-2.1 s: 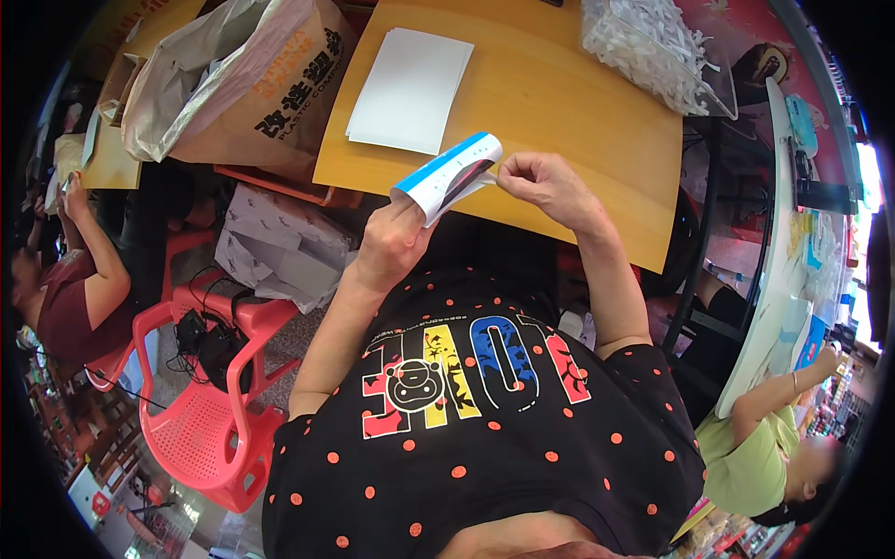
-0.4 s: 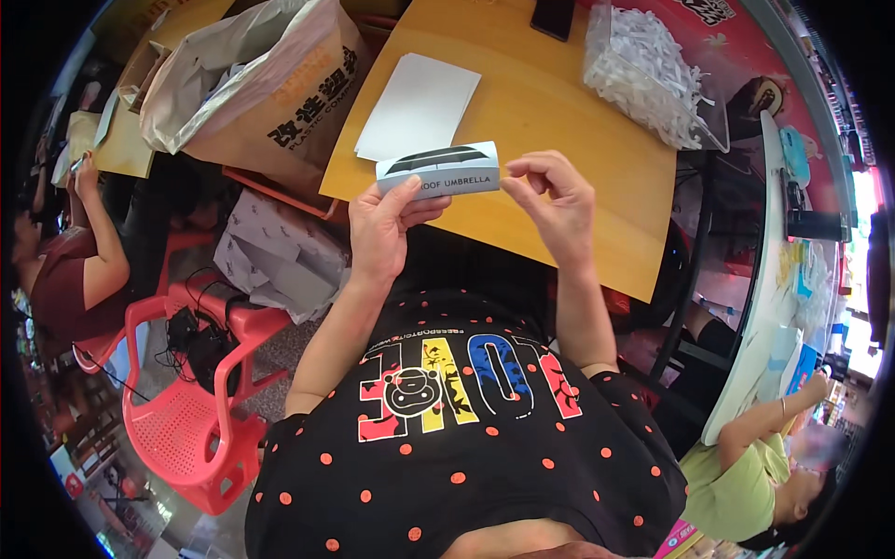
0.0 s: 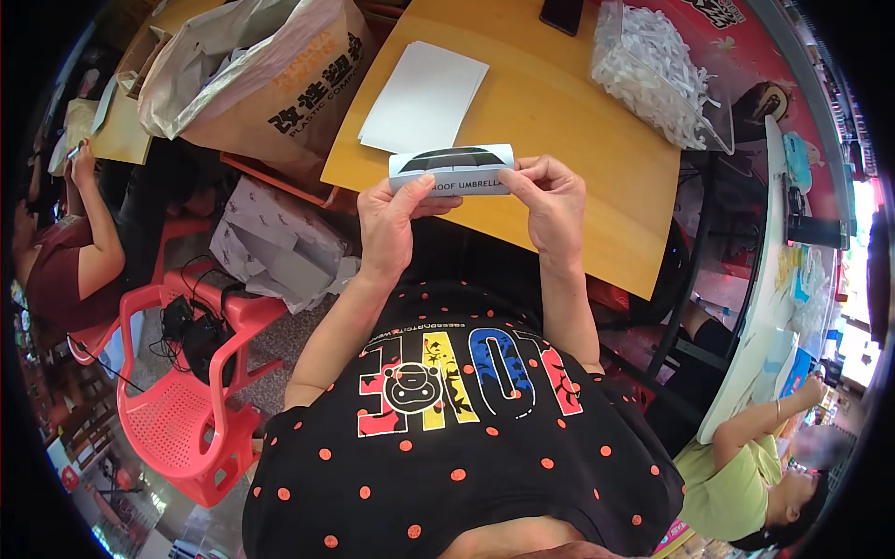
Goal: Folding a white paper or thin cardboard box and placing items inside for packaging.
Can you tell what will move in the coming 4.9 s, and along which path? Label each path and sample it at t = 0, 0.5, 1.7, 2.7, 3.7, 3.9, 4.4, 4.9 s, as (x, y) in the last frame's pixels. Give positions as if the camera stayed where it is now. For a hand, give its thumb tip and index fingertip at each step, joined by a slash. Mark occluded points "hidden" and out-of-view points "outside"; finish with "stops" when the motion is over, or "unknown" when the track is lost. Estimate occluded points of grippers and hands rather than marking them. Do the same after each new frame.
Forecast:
printed umbrella paper sleeve: (450, 169) (453, 180) (335, 114) hidden hidden hidden hidden hidden
printed umbrella paper sleeve: (425, 96) (425, 96) (425, 96) (418, 97) (446, 206) (454, 186) (450, 187) (442, 186)
left hand: (425, 176)/(442, 176) (431, 188)/(445, 184) (290, 132)/(290, 152) (314, 201)/(324, 195) (426, 239)/(443, 227) (398, 221)/(414, 194) (420, 221)/(431, 211) (416, 209)/(423, 196)
right hand: (505, 173)/(512, 178) (473, 189)/(474, 176) (523, 168)/(497, 174) (446, 164)/(441, 155) (479, 188)/(474, 192) (494, 178)/(490, 174) (493, 184)/(496, 182) (483, 185)/(495, 187)

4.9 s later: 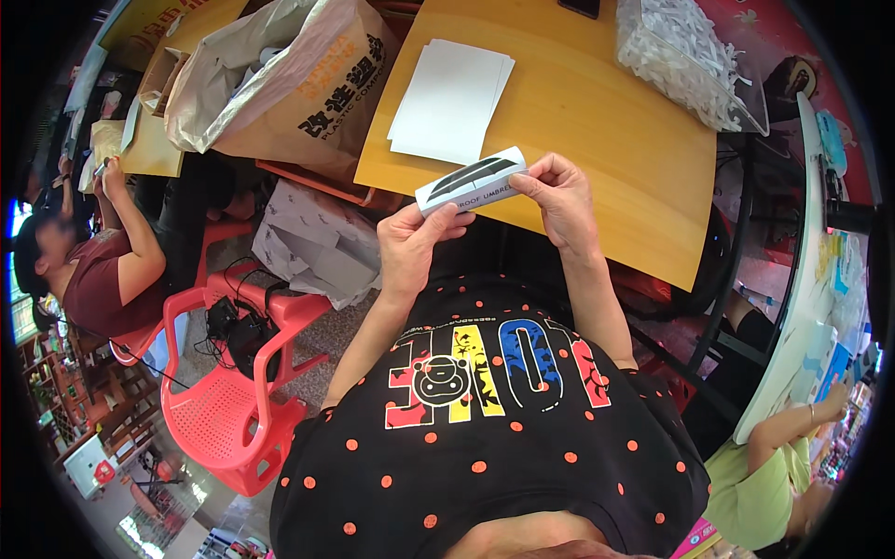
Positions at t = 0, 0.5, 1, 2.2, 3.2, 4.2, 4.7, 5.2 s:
right hand: (515, 178)/(528, 180) (512, 181)/(517, 178) (521, 180)/(527, 178) (511, 187)/(508, 184) (514, 193)/(515, 186) (516, 187)/(525, 184) (525, 180)/(525, 178) (517, 185)/(523, 193)

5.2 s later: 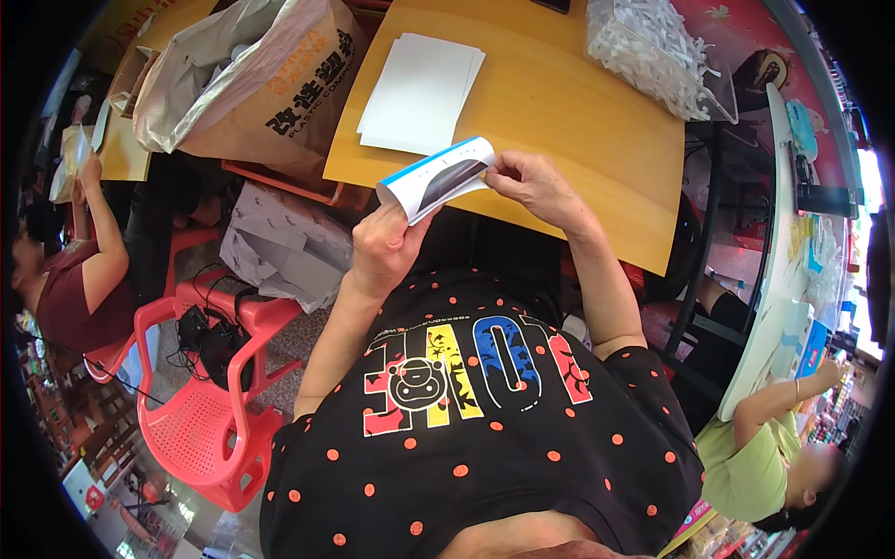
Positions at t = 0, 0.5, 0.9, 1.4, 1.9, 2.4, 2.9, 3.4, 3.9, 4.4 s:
white adhesive backing strip: hidden hidden hidden hidden hidden hidden hidden hidden (479, 173) (383, 332)
right hand: (488, 175)/(494, 184) (491, 170)/(491, 170) (483, 180)/(487, 184) (485, 185)/(489, 172) (484, 172)/(488, 171) (482, 179)/(487, 172) (486, 176)/(486, 176) (482, 174)/(488, 182) (497, 176)/(502, 172) (454, 322)/(438, 323)

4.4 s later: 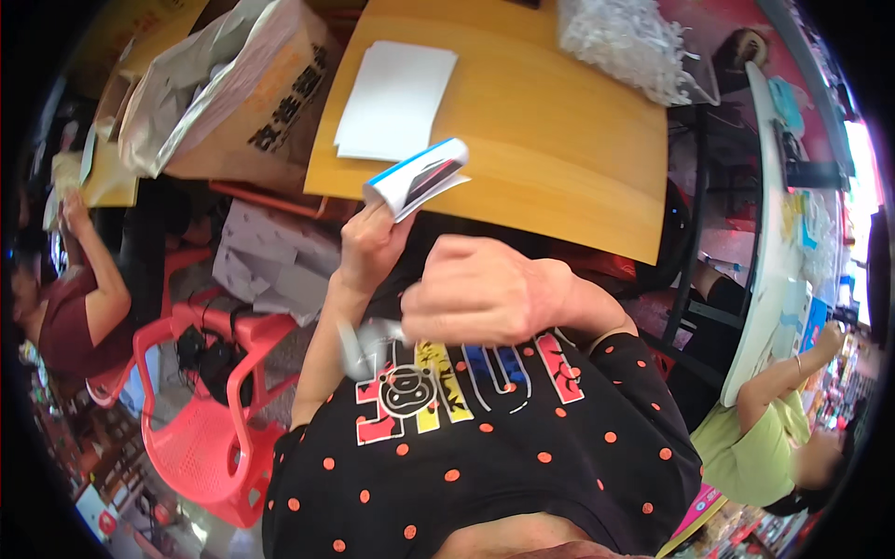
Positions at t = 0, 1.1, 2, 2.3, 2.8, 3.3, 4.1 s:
printed umbrella paper sleeve: (417, 177) (399, 157) (422, 164) (425, 164) (432, 186) (172, 51) hidden
left hand: (410, 209)/(409, 193) (378, 173)/(391, 165) (421, 178)/(417, 169) (411, 174)/(415, 172) (389, 196)/(390, 206) (152, 89)/(160, 93) (321, 213)/(329, 204)
right hand: (433, 327)/(417, 330) (462, 154)/(465, 146) (441, 167)/(443, 153) (458, 158)/(451, 157) (474, 173)/(479, 195) (487, 143)/(467, 150) (424, 155)/(416, 138)

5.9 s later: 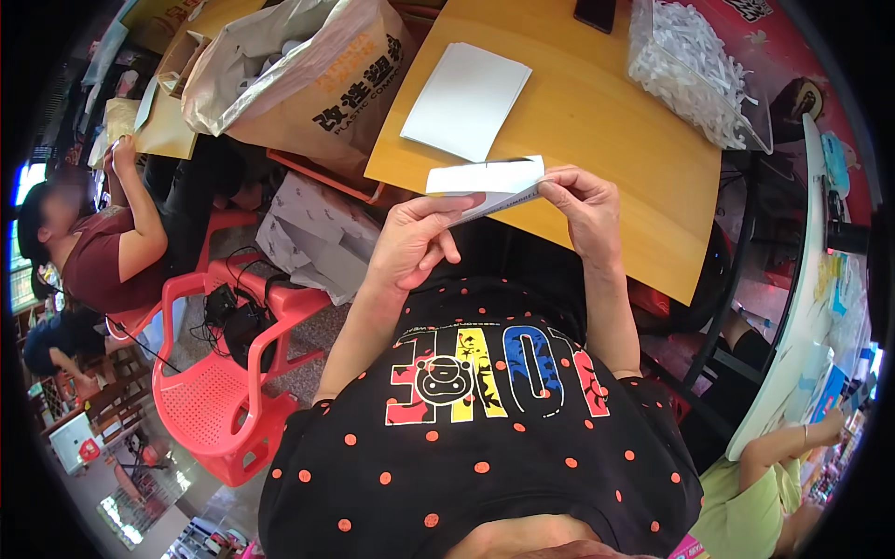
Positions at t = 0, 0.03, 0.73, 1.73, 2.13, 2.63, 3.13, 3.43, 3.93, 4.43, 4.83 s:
right hand: (543, 187)/(540, 182) (545, 186)/(542, 181) (539, 182)/(535, 178) (526, 182)/(525, 172) (526, 180)/(526, 172) (523, 177)/(523, 170) (521, 182)/(519, 175) (517, 184)/(515, 174) (517, 187)/(515, 184) (521, 185)/(518, 182) (523, 183)/(522, 180)

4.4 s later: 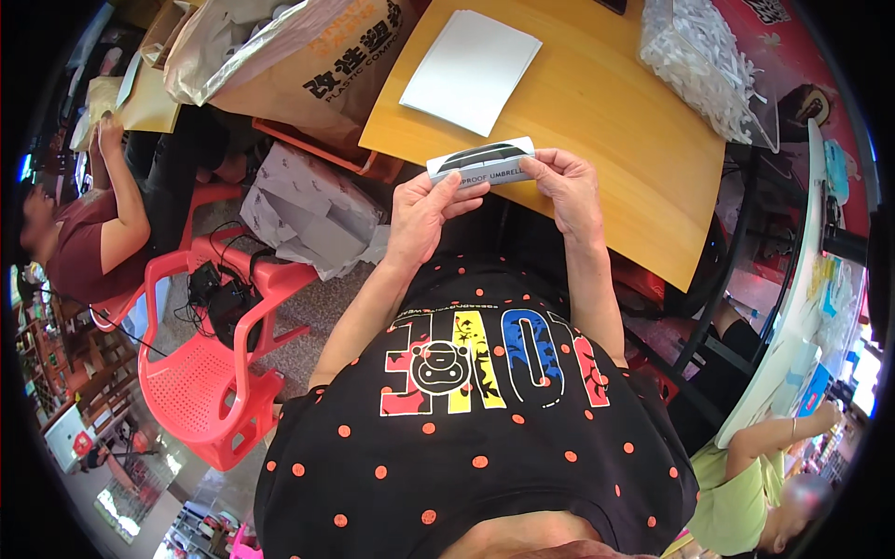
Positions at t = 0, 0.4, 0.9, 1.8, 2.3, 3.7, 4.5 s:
printed umbrella paper sleeve: (481, 164) (484, 165) (480, 164) (471, 140) stops

